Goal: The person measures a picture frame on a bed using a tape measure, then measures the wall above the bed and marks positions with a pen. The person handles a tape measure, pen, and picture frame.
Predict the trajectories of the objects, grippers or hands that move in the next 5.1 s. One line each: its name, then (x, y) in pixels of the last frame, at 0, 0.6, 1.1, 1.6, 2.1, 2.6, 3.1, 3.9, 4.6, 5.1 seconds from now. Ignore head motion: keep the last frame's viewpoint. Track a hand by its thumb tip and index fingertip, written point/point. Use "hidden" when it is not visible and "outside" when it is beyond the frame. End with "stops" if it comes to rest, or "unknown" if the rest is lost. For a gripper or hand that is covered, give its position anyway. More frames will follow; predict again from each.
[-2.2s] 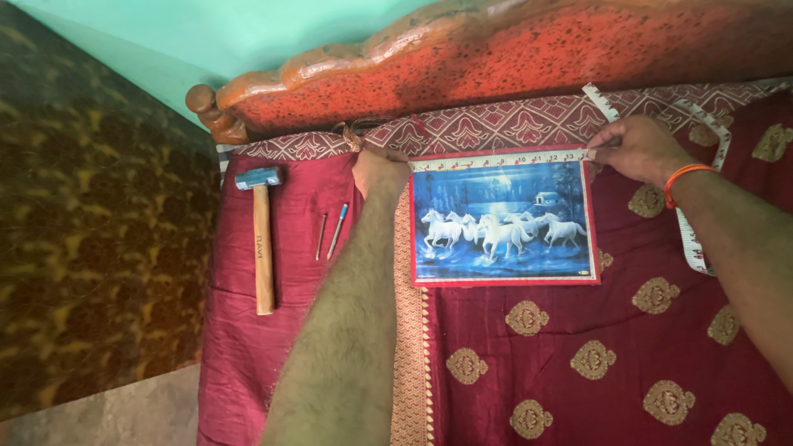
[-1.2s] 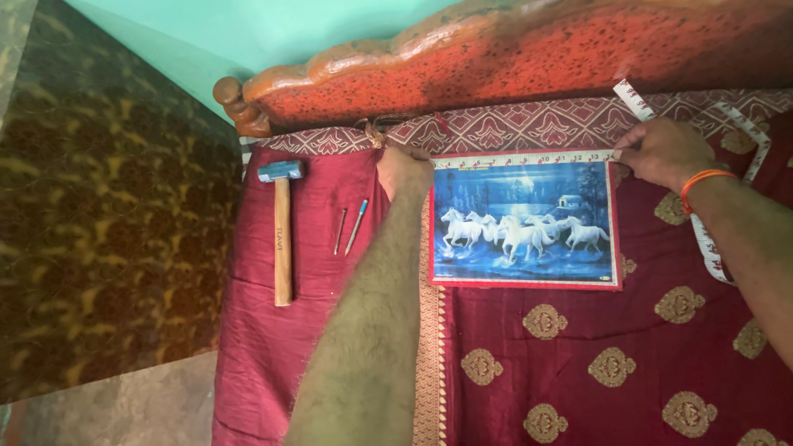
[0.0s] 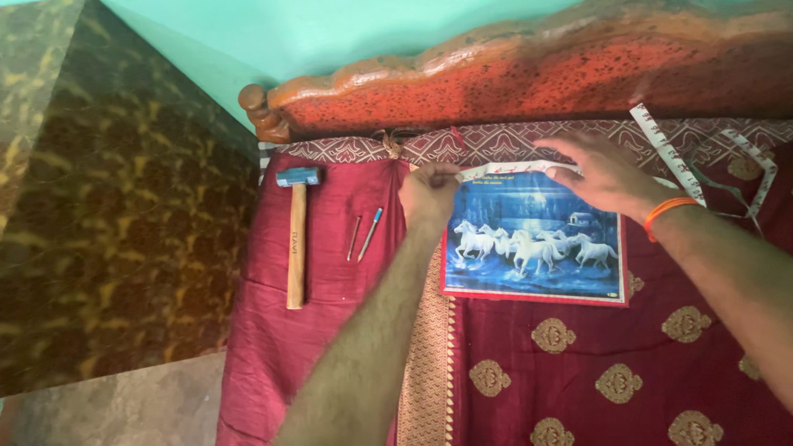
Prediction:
white and green measuring tape: (545, 167) (526, 181) (522, 181) (540, 214) (539, 224) (548, 229) (547, 217) (558, 228) (559, 224) (563, 221)
left hand: (456, 178)/(455, 172) (467, 201)/(465, 191) (482, 225)/(478, 218) (537, 275)/(529, 271) (538, 289)/(534, 290) (546, 311)/(540, 317) (548, 309)/(535, 321) (572, 317)/(553, 328) (571, 314)/(554, 326) (575, 311)/(558, 322)
right hand: (547, 175)/(539, 143) (554, 176)/(554, 166) (552, 158)/(549, 152) (548, 181)/(549, 176) (545, 197)/(545, 186) (551, 191)/(551, 182) (553, 165)/(546, 164) (549, 174)/(544, 167) (548, 169)/(550, 165) (556, 166)/(552, 162)

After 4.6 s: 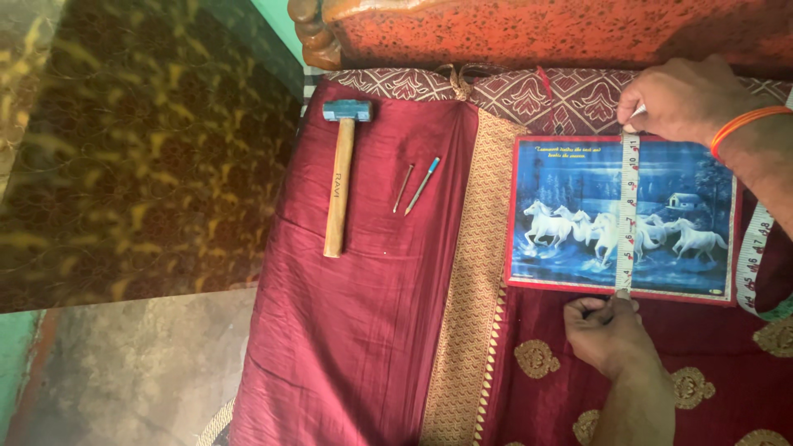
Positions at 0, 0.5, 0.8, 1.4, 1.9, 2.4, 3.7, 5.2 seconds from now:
white and green measuring tape: (629, 192) (635, 190) (635, 189) (633, 165) (650, 156) (649, 156) (680, 142) outside
left hand: (621, 291)/(600, 302) (627, 289)/(605, 298) (627, 288)/(604, 294) (502, 194)/(503, 183) (500, 157)/(504, 149) (499, 155)/(499, 146) (497, 133)/(498, 128) unknown
right hand: (630, 127)/(632, 122) (640, 124)/(636, 119) (641, 123)/(636, 119) (671, 151)/(677, 142) (701, 150)/(710, 145) (710, 154)/(713, 148) (742, 137)/(754, 132) outside

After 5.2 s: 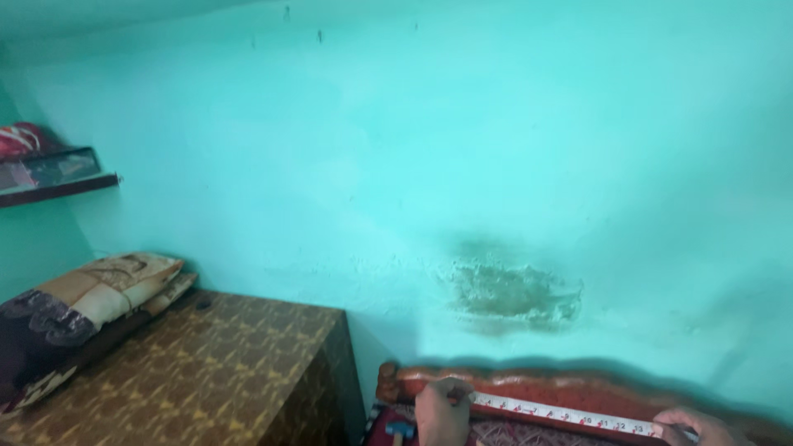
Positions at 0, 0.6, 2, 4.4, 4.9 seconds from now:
white and green measuring tape: (589, 420) (586, 302) (614, 209) (538, 184) (570, 182)
left hand: (469, 398)/(468, 392) (459, 275)/(464, 273) (479, 109)/(480, 104) (553, 43)/(557, 44) (562, 40)/(572, 36)
right hand: (642, 418)/(648, 414) (649, 311)/(645, 316) (629, 134)/(627, 136) (552, 130)/(560, 119) (580, 106)/(588, 102)

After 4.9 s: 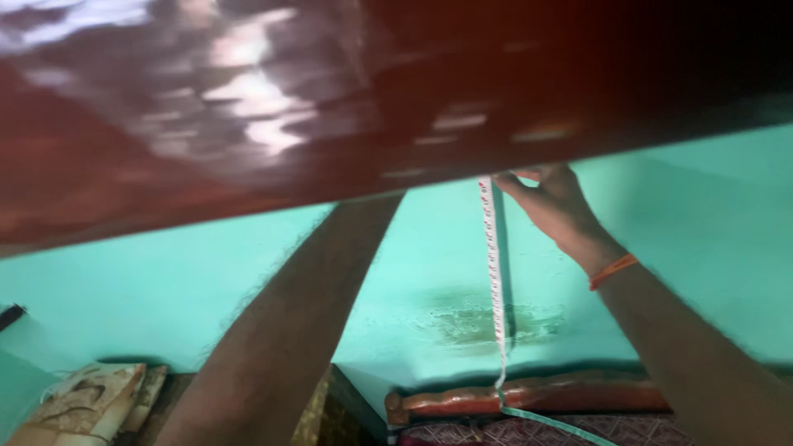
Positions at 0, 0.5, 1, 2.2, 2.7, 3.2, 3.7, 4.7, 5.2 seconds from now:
white and green measuring tape: (494, 273) (485, 252) (486, 250) (464, 267) (473, 253) (468, 236) (476, 231) (466, 225) (466, 221)
left hand: (449, 88)/(460, 78) (445, 57)/(445, 63) unknown
right hand: (488, 172)/(498, 152) (476, 155)/(490, 124) (465, 163)/(467, 139) (453, 177)/(449, 177) (458, 145)/(454, 144) (450, 104)/(441, 101) (449, 98)/(440, 101) (444, 92)/(435, 98) (444, 90)/(436, 96)

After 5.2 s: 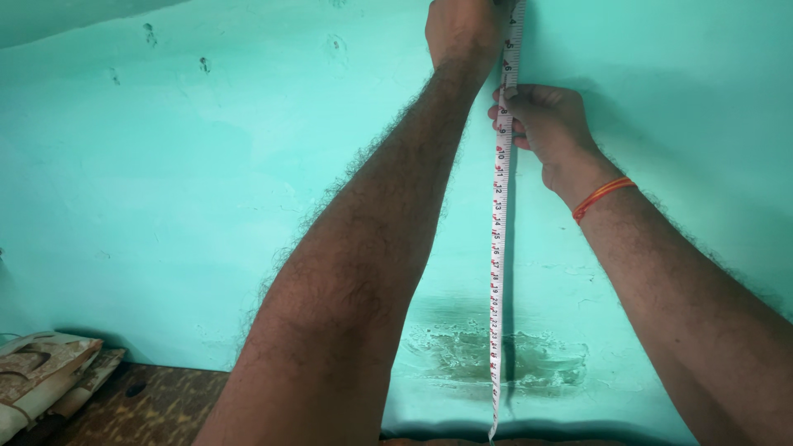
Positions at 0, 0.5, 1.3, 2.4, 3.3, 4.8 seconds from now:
left hand: outside/(491, 15) outside/(489, 8) outside stops
right hand: (505, 95)/(494, 100) (507, 93)/(496, 103) (502, 102)/(493, 110) (508, 187)/(505, 179) (507, 194)/(503, 198) (510, 189)/(504, 195)

